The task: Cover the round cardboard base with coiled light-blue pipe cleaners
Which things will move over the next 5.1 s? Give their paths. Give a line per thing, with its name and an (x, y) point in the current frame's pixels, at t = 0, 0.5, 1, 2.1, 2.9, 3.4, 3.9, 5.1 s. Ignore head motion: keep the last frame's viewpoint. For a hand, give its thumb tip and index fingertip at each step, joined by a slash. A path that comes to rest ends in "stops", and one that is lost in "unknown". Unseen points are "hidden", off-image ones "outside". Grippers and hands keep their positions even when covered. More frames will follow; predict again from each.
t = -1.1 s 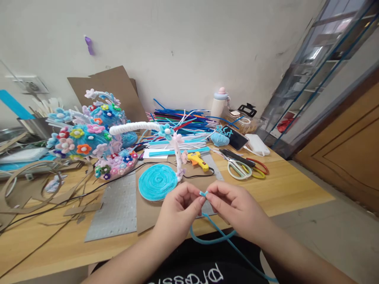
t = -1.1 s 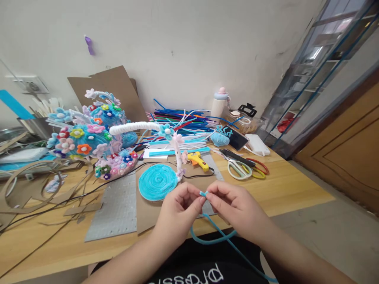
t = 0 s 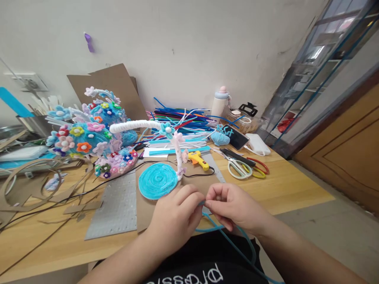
light-blue pipe cleaner strand: (214, 229) (204, 226) (209, 229) (209, 228) (206, 246) (203, 248) (208, 241) hidden
light-blue pipe cleaner: (251, 246) (255, 248) (251, 262) (259, 262) (248, 247) (256, 268) hidden hidden
left hand: (198, 205)/(205, 201) (199, 210)/(203, 209) (200, 215)/(203, 219) (207, 221)/(209, 221) (208, 218)/(204, 226) (202, 226)/(206, 231) (217, 227)/(208, 233) (231, 258)/(231, 201)
right hand: (203, 204)/(210, 206) (203, 203)/(209, 212) (211, 218)/(216, 228) (211, 216)/(217, 220) (209, 215)/(214, 231) (211, 222)/(217, 227) (219, 231)/(221, 243) unknown

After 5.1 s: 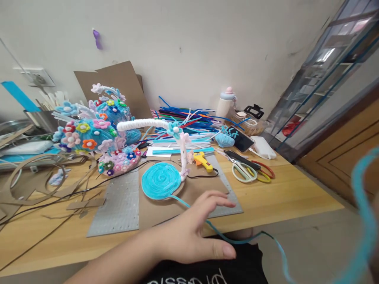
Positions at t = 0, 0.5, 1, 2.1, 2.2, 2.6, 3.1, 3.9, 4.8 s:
light-blue pipe cleaner strand: hidden (226, 235) (216, 220) (172, 188) (172, 189) (172, 190) (209, 217) (178, 198) (219, 226)
light-blue pipe cleaner: hidden (226, 214) (246, 193) (194, 203) (193, 204) (194, 205) (221, 206) (229, 228) (221, 247)
light-blue pipe cleaner: hidden hidden hidden hidden hidden (207, 104) (224, 100) (249, 219) (263, 254)
left hand: (239, 266)/(239, 206) (213, 197)/(222, 206) (201, 196)/(210, 203) (191, 193)/(206, 207) (191, 194)/(207, 208) (191, 194)/(206, 209) (191, 194)/(199, 199) (222, 203)/(215, 206) (217, 202)/(210, 203)

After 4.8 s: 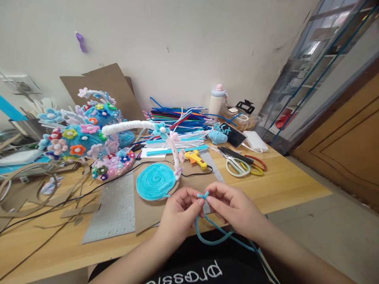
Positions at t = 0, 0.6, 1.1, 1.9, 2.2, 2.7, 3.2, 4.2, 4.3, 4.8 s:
light-blue pipe cleaner strand: (210, 222) (211, 223) (211, 223) (177, 201) (177, 200) (175, 199) (171, 197) (175, 200) stops
light-blue pipe cleaner: (212, 242) (211, 241) (211, 241) (213, 243) (215, 240) (214, 237) (213, 236) (209, 241) (204, 253) (211, 243)
light-blue pipe cleaner: (252, 245) (248, 248) (248, 249) (247, 257) (247, 254) (260, 255) (258, 255) (272, 219) (276, 218) (256, 266)
left hand: (207, 198)/(202, 200) (206, 198)/(201, 194) (205, 202)/(202, 201) (202, 215)/(210, 209) (201, 215)/(207, 219) (198, 218)/(212, 205) (196, 213)/(199, 217) (196, 225)/(198, 228) (198, 230)/(200, 233) (201, 223)/(201, 230)
right hand: (206, 197)/(205, 201) (205, 195)/(207, 201) (205, 195)/(206, 204) (202, 195)/(209, 207) (201, 202)/(207, 206) (203, 214)/(204, 219) (204, 211)/(207, 214) (211, 229)/(215, 235) (214, 230)/(215, 237) (212, 224)/(214, 226)

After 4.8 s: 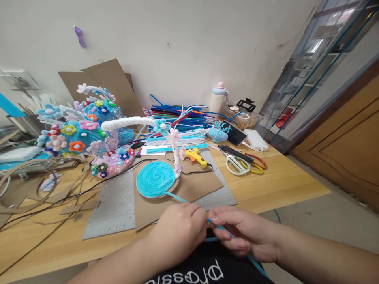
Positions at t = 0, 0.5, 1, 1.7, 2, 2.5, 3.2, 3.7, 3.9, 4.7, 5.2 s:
light-blue pipe cleaner strand: (176, 197) (176, 198) (178, 198) (177, 198) (176, 198) (177, 198) (177, 198) (177, 198) (179, 199) (198, 210) (214, 218)
light-blue pipe cleaner: (211, 240) (210, 238) (209, 239) (208, 240) (205, 218) hidden hidden (207, 219) (208, 221) (226, 230) (241, 239)
light-blue pipe cleaner: (255, 263) (280, 220) (255, 265) (271, 218) (272, 219) (258, 268) (234, 240) (270, 219) (264, 212) (185, 206) (214, 213)
left hand: (200, 220)/(200, 227) (202, 231)/(205, 236) (200, 231)/(204, 235) (204, 238)/(206, 239) (203, 234)/(205, 238) (206, 225)/(206, 231) (214, 224)/(207, 229) (210, 228)/(204, 234) (212, 232)/(205, 236) (202, 202)/(207, 181) (186, 195)/(191, 199)
right hand: (211, 221)/(214, 224) (215, 229)/(220, 237) (213, 227)/(213, 229) (216, 230)/(223, 240) (212, 227)/(216, 233) (212, 227)/(216, 228) (210, 216)/(214, 230) (214, 230)/(220, 233) (220, 232)/(222, 240) (239, 244)/(228, 253) (212, 149)/(206, 150)

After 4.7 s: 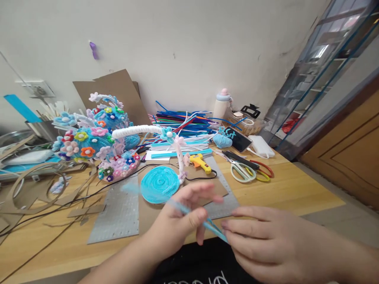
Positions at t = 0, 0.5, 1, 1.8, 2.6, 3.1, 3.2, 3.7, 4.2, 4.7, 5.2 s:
light-blue pipe cleaner strand: (203, 218) (219, 228) (206, 220) (199, 219) (200, 216) (190, 209) (188, 208) (177, 201) stops
light-blue pipe cleaner: (232, 241) (248, 251) hidden hidden hidden (230, 242) (234, 248) (248, 260) (223, 250) (221, 241) (218, 241)
light-blue pipe cleaner: (189, 213) (219, 222) (209, 216) (199, 216) (200, 211) (207, 221) (208, 222) (221, 232) stops
light-blue pipe cleaner: hidden hidden hidden hidden (210, 125) (223, 215) (225, 218) (233, 212) (242, 224) (252, 263) (251, 264)
left hand: (208, 211)/(213, 189) (191, 202)/(195, 206) (185, 205)/(191, 212) (185, 207)/(191, 214) (178, 196)/(187, 200) (196, 196)/(193, 196) (197, 198)/(195, 200) (208, 206)/(208, 212) (208, 205)/(202, 209) (210, 213)/(203, 215) (209, 214)/(201, 216)
right hand: (247, 257)/(235, 266) (217, 155)/(210, 156) (187, 132)/(188, 128) (176, 130)/(176, 126) (219, 126)/(221, 134) (229, 212)/(234, 224) (226, 214)/(230, 225) (218, 202)/(209, 204) (211, 208)/(205, 214) (207, 208)/(207, 219) (208, 211)/(208, 223)

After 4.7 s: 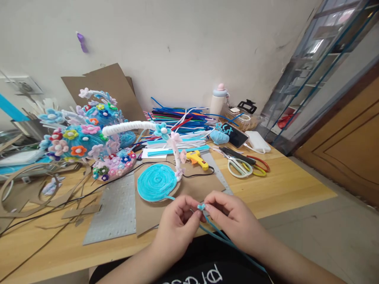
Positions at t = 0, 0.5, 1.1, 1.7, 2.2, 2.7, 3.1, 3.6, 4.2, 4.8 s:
light-blue pipe cleaner strand: (171, 198) (171, 198) (180, 202) (178, 201) (182, 204) (182, 204) (183, 205) (184, 204) (177, 200) (181, 202)
light-blue pipe cleaner: (218, 237) (216, 238) (224, 237) (227, 240) hidden hidden hidden hidden hidden hidden
light-blue pipe cleaner: (216, 230) (216, 229) (223, 243) (221, 242) (215, 248) (215, 251) (217, 251) (212, 245) (210, 243) (207, 244)
light-blue pipe cleaner: (249, 258) (248, 259) (250, 259) (251, 247) (248, 253) (245, 201) (245, 224) (244, 259) (250, 269) (234, 249)
left hand: (207, 210)/(201, 212) (206, 211)/(198, 212) (198, 221)/(205, 223) (198, 216)/(200, 219) (202, 228)/(205, 223) (200, 229)/(202, 233) (200, 230)/(202, 232) (202, 226)/(201, 231) (203, 228)/(207, 233) (205, 226)/(206, 234)
right hand: (204, 205)/(204, 216) (205, 208)/(205, 219) (201, 206)/(208, 213) (203, 215)/(211, 218) (209, 222)/(211, 226) (212, 230)/(216, 235) (215, 231)/(220, 237) (211, 226)/(215, 232) (211, 229)/(218, 234) (210, 227)/(213, 236)

